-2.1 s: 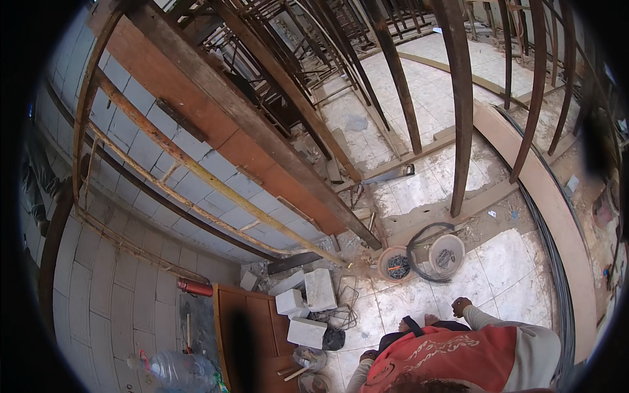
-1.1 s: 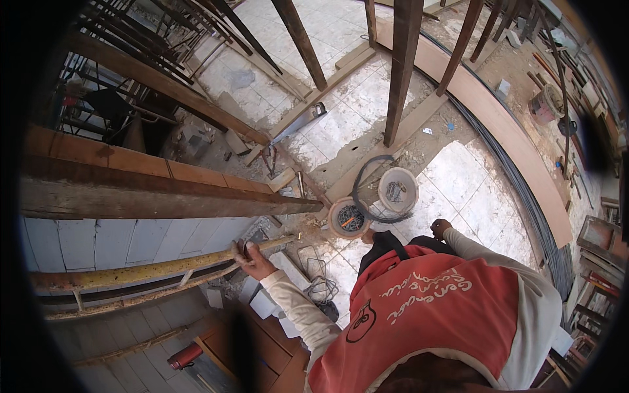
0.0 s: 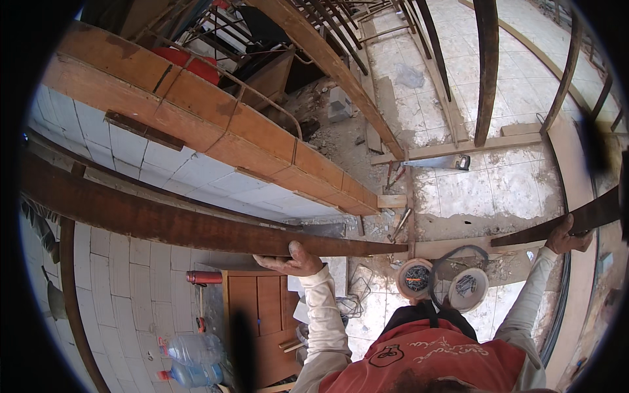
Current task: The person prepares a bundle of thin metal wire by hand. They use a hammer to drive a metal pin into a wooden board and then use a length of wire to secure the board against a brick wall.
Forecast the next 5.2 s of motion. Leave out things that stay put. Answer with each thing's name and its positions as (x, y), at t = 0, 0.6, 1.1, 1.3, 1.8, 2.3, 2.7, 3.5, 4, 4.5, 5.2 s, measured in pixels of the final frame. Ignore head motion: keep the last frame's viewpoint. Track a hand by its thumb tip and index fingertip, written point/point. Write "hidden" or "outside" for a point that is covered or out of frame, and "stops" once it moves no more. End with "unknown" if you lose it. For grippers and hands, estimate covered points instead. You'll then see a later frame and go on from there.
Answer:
wooden-handled hammer: (398, 226) (398, 226) (398, 226) (398, 226) (398, 226) (398, 226) (398, 226) (405, 237) (363, 266) (295, 314) (246, 240)
left hand: (291, 241)/(251, 244) (298, 231)/(254, 242) (311, 257)/(268, 235) (342, 285)/(334, 273) (337, 349)/(339, 352) (384, 337)/(384, 333) (375, 338)/(382, 336) (362, 334)/(374, 333) (379, 334)/(380, 331) (326, 326)/(326, 323) (221, 255)/(221, 250)
right hand: (570, 212)/(593, 224) (559, 229)/(584, 225) (463, 318)/(464, 315) (485, 312)/(485, 311) (413, 312)/(416, 305) (386, 271)/(386, 264) (399, 237)/(395, 231) (409, 245)/(409, 238) (371, 266)/(373, 261) (306, 321)/(311, 312) (242, 240)/(257, 227)

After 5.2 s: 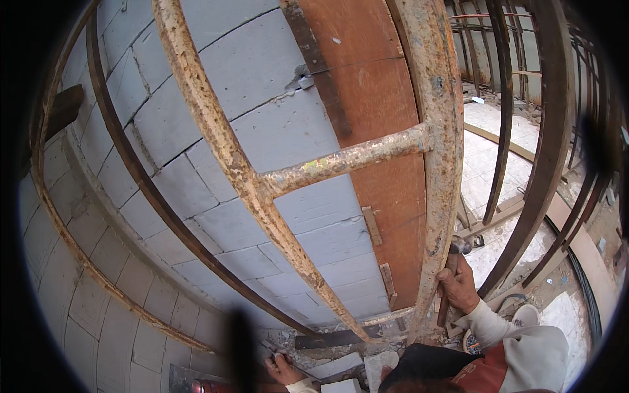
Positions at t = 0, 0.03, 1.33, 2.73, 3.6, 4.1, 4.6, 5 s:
wooden-handled hammer: (452, 267) (451, 268) (467, 275) (560, 180) (486, 325) (476, 315) (600, 154) hidden
long thin metal pin: (280, 358) (280, 352) outside outside hidden hidden hidden hidden
left hand: (278, 353)/(274, 346) (269, 335)/(265, 327) outside outside unknown
right hand: (444, 272)/(439, 261) (446, 273)/(439, 267) (456, 272)/(457, 269) (549, 148)/(572, 143) (479, 312)/(480, 314) (417, 356)/(440, 334) (525, 290)/(515, 273) (552, 244)/(518, 241)

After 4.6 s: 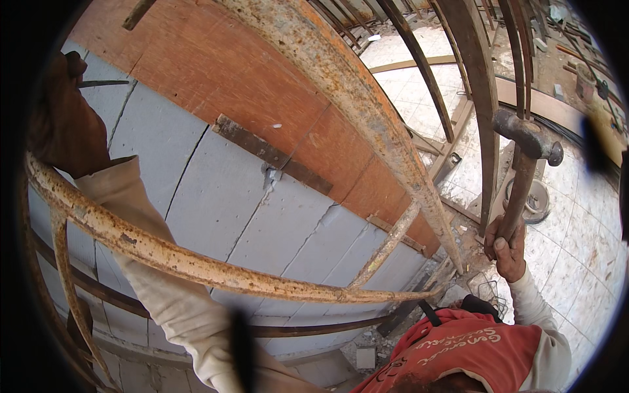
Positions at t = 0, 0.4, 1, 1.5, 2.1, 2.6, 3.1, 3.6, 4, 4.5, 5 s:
wooden-handled hammer: (521, 182) (544, 154) outside hidden hidden (183, 3) outside hidden hidden hidden hidden
long thin metal pin: (92, 84) (88, 85) hidden hidden hidden (90, 24) (94, 28) (93, 31) stops
right hand: (501, 240)/(494, 220) (497, 248)/(483, 231) (397, 154)/outside (337, 162)/outside (430, 104)/(423, 3) (299, 121)/(326, 67) (256, 169)/(292, 96) unknown

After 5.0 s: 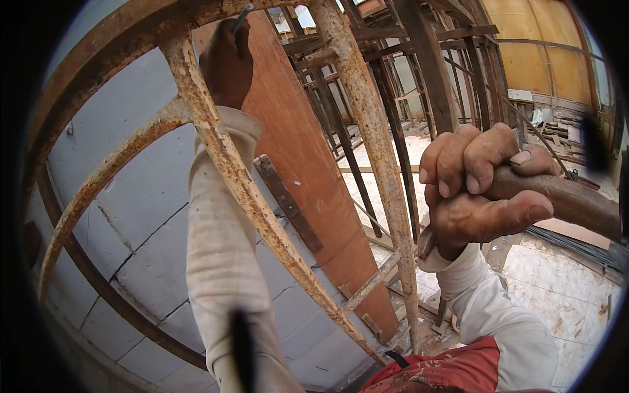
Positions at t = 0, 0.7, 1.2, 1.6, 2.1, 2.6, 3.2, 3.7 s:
wooden-handled hammer: (560, 198) (393, 77) (508, 129) (501, 116) (523, 184) (466, 175) (459, 193) (462, 179)
long thin metal pin: (241, 20) (237, 27) (236, 28) (239, 29) (240, 22) (221, 119) (201, 78) (222, 52)
left hand: (244, 25)/(241, 24) (240, 31)/(239, 30) (240, 31)/(239, 30) (240, 31)/(239, 27) (239, 29)/(238, 26) (227, 110)/(221, 109) (207, 79)/(200, 79) (239, 46)/(222, 37)
right hand: (507, 194)/(450, 142) (390, 151)/(374, 150) (436, 162)/(407, 145) (433, 166)/(396, 149) (424, 162)/(394, 144) (425, 204)/(393, 172) (438, 228)/(396, 189) (449, 209)/(403, 180)

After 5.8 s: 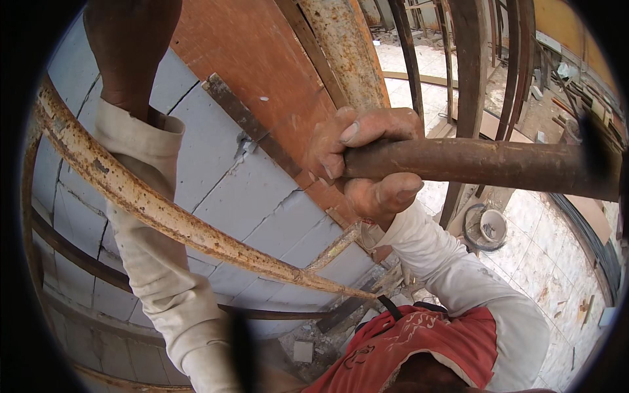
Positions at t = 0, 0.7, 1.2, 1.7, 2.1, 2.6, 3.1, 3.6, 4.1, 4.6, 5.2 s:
wooden-handled hammer: (482, 162) (461, 258) (424, 331) (501, 278) (540, 269) (526, 249) (503, 225) (501, 228) (501, 228) (501, 228) hidden
bundle of thin metal wire: (465, 228) (465, 228) (465, 228) (465, 228) (465, 228) (465, 228) (465, 228) (462, 230) (471, 226) (493, 188) (497, 179)
right hand: (433, 192)/(339, 162) (431, 275)/(429, 271) (453, 336)/(442, 328) (500, 286)/(501, 288) (537, 271)/(537, 274) (529, 255)/(531, 255) (509, 231)/(507, 229) (515, 228)/(511, 222) (556, 270)/(556, 272) (518, 196)/(508, 184) (521, 198)/(516, 193)

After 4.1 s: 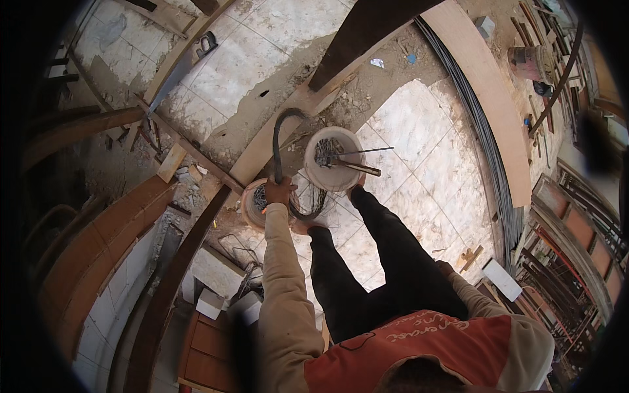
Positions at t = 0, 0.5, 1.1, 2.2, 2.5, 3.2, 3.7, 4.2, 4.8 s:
bundle of thin metal wire: (278, 172) (242, 343) outside hidden hidden hidden hidden hidden hidden
left hand: (293, 173)/(288, 171) (233, 307)/(250, 297) (126, 377)/(141, 374) unknown
right hand: (430, 270)/(431, 267) (352, 324)/(340, 261) (339, 372)/(329, 361) outside outside outside outside outside outside

